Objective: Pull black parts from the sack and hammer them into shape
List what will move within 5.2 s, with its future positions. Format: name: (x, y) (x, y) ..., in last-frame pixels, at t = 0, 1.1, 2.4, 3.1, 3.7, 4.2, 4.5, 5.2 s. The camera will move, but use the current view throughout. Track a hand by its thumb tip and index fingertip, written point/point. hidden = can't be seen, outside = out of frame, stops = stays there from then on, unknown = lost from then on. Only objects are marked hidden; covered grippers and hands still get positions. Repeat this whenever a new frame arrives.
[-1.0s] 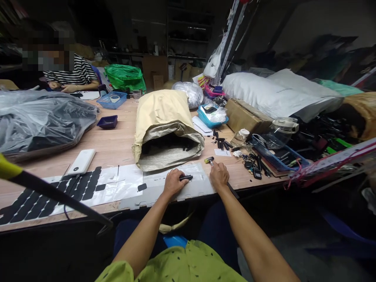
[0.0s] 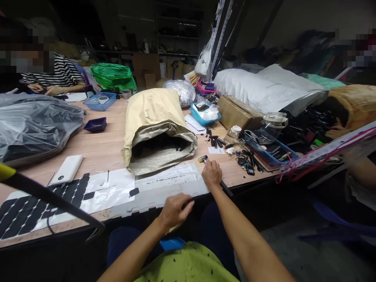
left hand: (188, 199)/(190, 199) (173, 152)/(172, 149) (174, 152)/(174, 152) stops

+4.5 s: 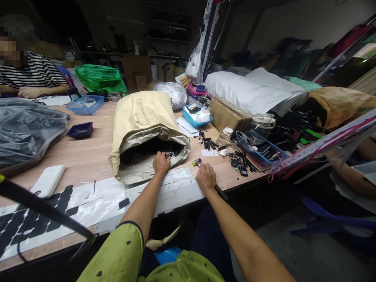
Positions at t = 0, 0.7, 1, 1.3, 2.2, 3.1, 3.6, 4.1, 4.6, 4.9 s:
black plastic part: (168, 155) (168, 155) (168, 155) (168, 155) (168, 155) (168, 155) (168, 155) (171, 171) (174, 179) (174, 179)
left hand: (168, 157)/(168, 156) (168, 157)/(168, 156) (168, 157)/(168, 156) (168, 157)/(168, 156) (168, 157)/(168, 156) (168, 157)/(168, 156) (168, 157)/(169, 156) (170, 172)/(172, 170) (174, 180)/(175, 177) (174, 180)/(175, 177)

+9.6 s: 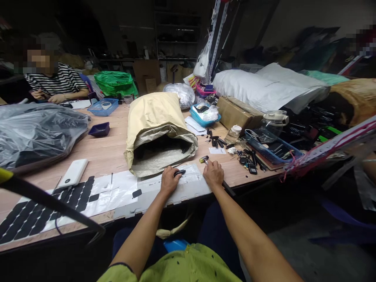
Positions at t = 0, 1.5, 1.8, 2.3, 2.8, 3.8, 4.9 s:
small hammer with black handle: (217, 175) (205, 185) (203, 184) (217, 174) (216, 171) stops
black plastic part: (179, 172) (181, 173) (182, 173) (181, 174) (189, 212) hidden hidden
black plastic part: hidden hidden hidden hidden hidden (184, 153) (181, 183)
left hand: (179, 174)/(180, 171) (181, 175)/(181, 173) (181, 175)/(182, 174) (181, 176)/(181, 174) (184, 210)/(187, 207) (184, 154)/(185, 152) (179, 186)/(180, 181)
right hand: (207, 166)/(207, 162) (196, 176)/(191, 168) (192, 176)/(188, 168) (208, 167)/(204, 161) stops

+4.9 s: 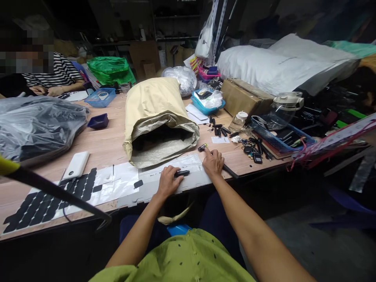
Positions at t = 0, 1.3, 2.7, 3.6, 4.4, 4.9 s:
small hammer with black handle: (217, 161) (198, 186) (215, 165) stops
right hand: (207, 157)/(205, 149) (193, 178)/(186, 170) (205, 157)/(203, 152) stops

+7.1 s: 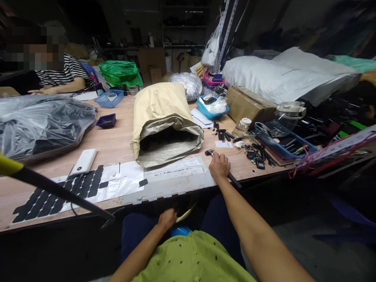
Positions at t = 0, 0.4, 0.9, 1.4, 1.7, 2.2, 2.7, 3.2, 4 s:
small hammer with black handle: (223, 168) (223, 168) (222, 170) (223, 169) (223, 169) (217, 171) (209, 186) (215, 175) (225, 169)
black plastic part: hidden hidden hidden (186, 151) (187, 175) (187, 174) (188, 174) (188, 174) (188, 209)
left hand: (175, 211)/(178, 205) (194, 180)/(195, 182) (185, 141)/(183, 141) (186, 153)/(185, 153) (186, 175)/(186, 173) (187, 177)/(187, 174) (188, 176)/(188, 173) (188, 176)/(188, 173) (185, 211)/(186, 208)
right hand: (213, 158)/(213, 154) (214, 158)/(213, 155) (214, 160)/(213, 156) (213, 159)/(213, 155) (213, 159)/(213, 155) (211, 164)/(207, 159) (201, 177)/(195, 171) (209, 169)/(205, 163) (215, 160)/(215, 155)

